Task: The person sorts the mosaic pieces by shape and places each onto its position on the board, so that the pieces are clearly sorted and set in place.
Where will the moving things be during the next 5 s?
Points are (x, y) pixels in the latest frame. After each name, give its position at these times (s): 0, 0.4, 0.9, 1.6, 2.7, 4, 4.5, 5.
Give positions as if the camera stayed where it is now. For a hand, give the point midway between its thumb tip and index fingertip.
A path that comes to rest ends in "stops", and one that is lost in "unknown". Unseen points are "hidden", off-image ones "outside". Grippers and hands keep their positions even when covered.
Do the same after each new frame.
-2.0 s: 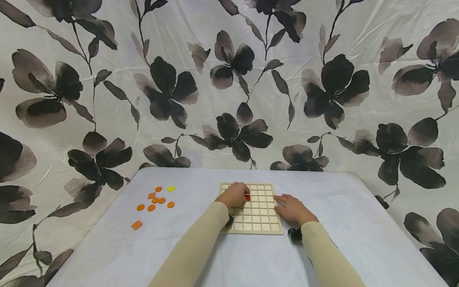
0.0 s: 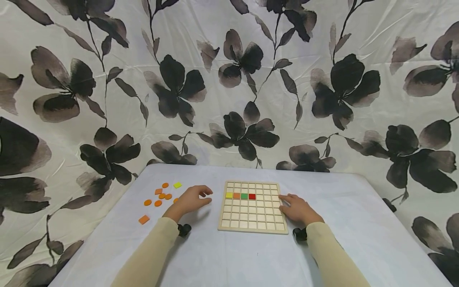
orange square tile: (144, 219) (144, 219) hidden hidden (145, 219) (179, 205) (192, 202) (207, 199)
left hand: (206, 196) (194, 197) (179, 200) (156, 206) (141, 219) (175, 204) (187, 201) (202, 198)

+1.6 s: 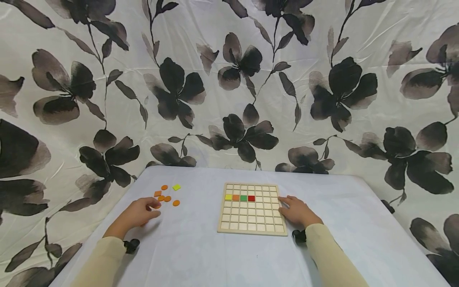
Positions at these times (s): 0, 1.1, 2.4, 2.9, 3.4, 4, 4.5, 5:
orange square tile: hidden (144, 221) (179, 206) (192, 204) (206, 201) (223, 201) (235, 199) (243, 199)
left hand: (155, 208) (140, 221) (174, 206) (187, 203) (201, 200) (218, 200) (230, 199) (239, 199)

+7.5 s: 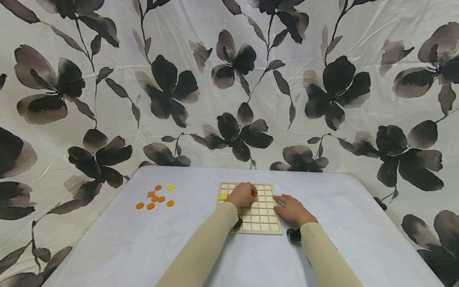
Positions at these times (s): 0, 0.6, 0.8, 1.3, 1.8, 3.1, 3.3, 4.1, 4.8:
left hand: (249, 196) (248, 196) (247, 194) (240, 191) (229, 186) (191, 183) (185, 183) (173, 182) (171, 186)

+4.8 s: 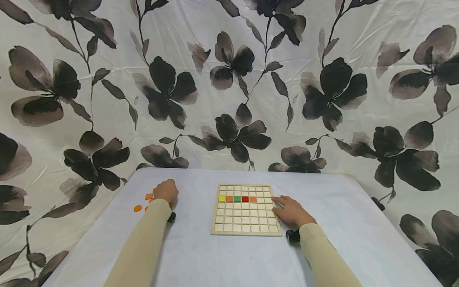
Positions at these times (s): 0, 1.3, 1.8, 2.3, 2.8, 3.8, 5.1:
yellow square tile: hidden hidden hidden (200, 190) (210, 191) (228, 193) (254, 198)
left hand: (169, 188) (177, 189) (186, 187) (197, 189) (207, 190) (225, 193) (248, 197)

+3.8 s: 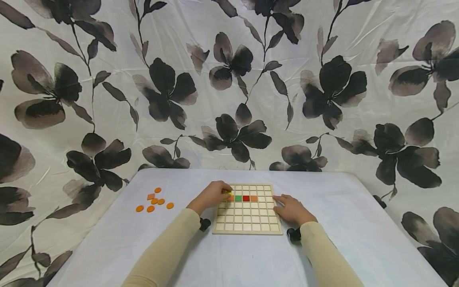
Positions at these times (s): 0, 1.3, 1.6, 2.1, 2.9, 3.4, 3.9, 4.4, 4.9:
yellow square tile: (229, 192) (255, 197) (257, 198) (260, 199) stops
left hand: (225, 192) (249, 196) (252, 195) (255, 196) (256, 197) (257, 198) (255, 193) (245, 190) (232, 187)

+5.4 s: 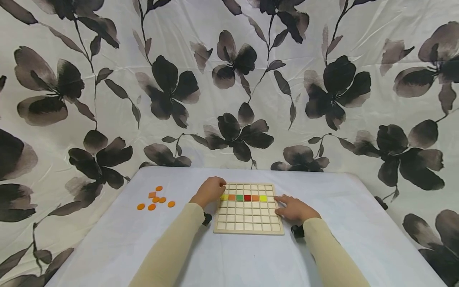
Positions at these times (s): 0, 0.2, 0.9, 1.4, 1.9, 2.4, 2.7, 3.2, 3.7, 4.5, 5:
orange square tile: (152, 195) (152, 195) (152, 195) hidden hidden hidden hidden hidden hidden hidden (181, 184)
left hand: (219, 185) (211, 185) (185, 185) (172, 184) (161, 187) (154, 191) (151, 192) (150, 195) (149, 195) (160, 185) (176, 184)

